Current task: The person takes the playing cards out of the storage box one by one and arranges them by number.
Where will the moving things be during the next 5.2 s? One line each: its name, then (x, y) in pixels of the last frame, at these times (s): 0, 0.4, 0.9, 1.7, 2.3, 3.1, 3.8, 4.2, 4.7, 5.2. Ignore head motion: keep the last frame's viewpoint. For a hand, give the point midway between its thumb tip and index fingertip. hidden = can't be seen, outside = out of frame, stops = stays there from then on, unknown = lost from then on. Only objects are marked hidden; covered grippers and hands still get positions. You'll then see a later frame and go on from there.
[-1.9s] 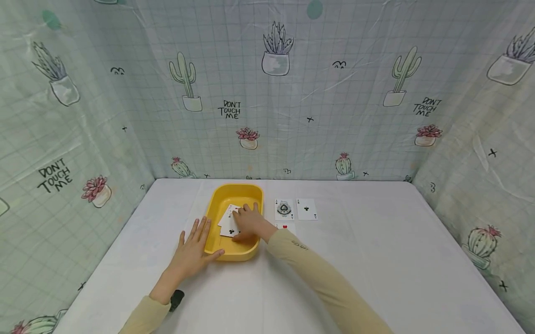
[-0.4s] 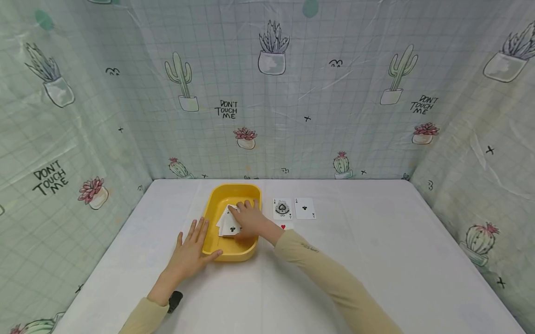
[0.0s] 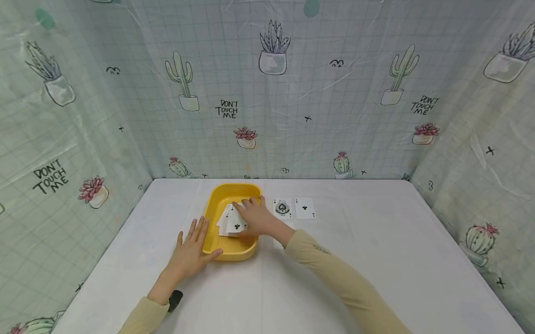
two of clubs playing card: (237, 220) (243, 219) (251, 218) (272, 219) (291, 228) (307, 234) stops
right hand: (232, 220) (239, 219) (248, 219) (269, 220) (287, 227) (302, 234) (305, 235) (305, 236) (301, 231) (291, 225)

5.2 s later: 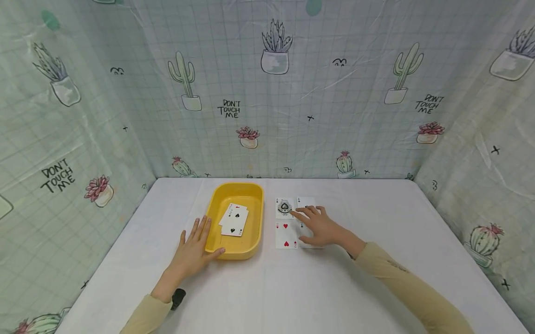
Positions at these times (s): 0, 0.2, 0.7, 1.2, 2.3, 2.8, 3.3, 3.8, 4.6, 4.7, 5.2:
two of spades playing card: (235, 223) (235, 223) (235, 223) (235, 223) (234, 223) (234, 223) (235, 223) (234, 223) (237, 219) (237, 218) (245, 213)
right hand: (293, 225) (285, 223) (262, 216) (245, 216) (230, 223) (229, 226) (230, 225) (229, 224) (233, 218) (233, 216) (243, 213)

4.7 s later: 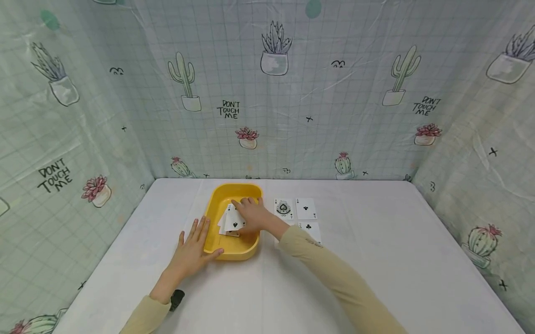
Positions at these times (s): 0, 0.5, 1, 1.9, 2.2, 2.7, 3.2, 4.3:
two of spades playing card: (236, 218) (244, 213) (253, 211) (286, 217) (297, 221) (317, 229) (329, 233) (334, 234)
right hand: (232, 217) (242, 213) (252, 212) (285, 218) (297, 222) (317, 230) (328, 233) (334, 234)

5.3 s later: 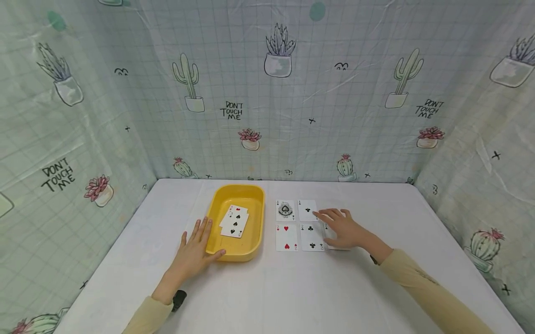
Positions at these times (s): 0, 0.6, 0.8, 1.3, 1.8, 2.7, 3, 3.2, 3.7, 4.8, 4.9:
right hand: (317, 227) (288, 220) (279, 217) (258, 213) (240, 216) (229, 224) stops

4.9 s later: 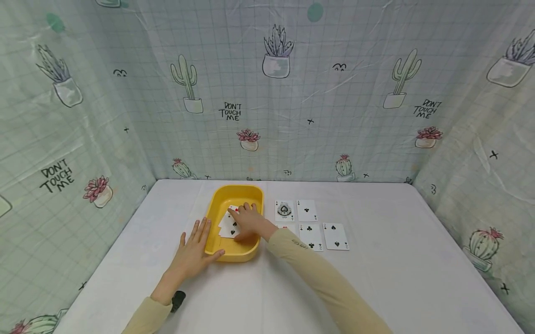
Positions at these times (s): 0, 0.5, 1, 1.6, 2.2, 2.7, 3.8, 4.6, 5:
three of spades playing card: (234, 225) (235, 222) (237, 219) (243, 215) (261, 220) (275, 226) (286, 262) (286, 272) (287, 273)
right hand: (228, 225) (230, 224) (234, 220) (241, 216) (260, 221) (273, 228) (285, 263) (284, 273) (285, 275)

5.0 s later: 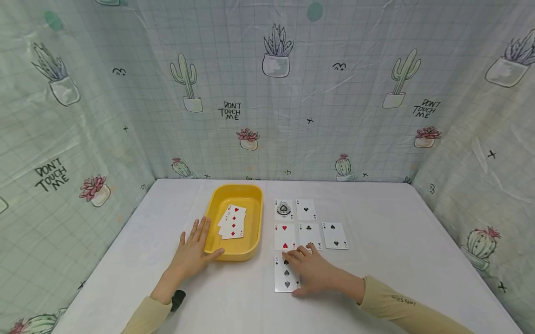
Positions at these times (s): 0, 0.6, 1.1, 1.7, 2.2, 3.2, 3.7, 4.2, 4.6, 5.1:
right hand: (284, 275) (281, 266) (270, 240) (250, 224) (237, 223) (227, 227) stops

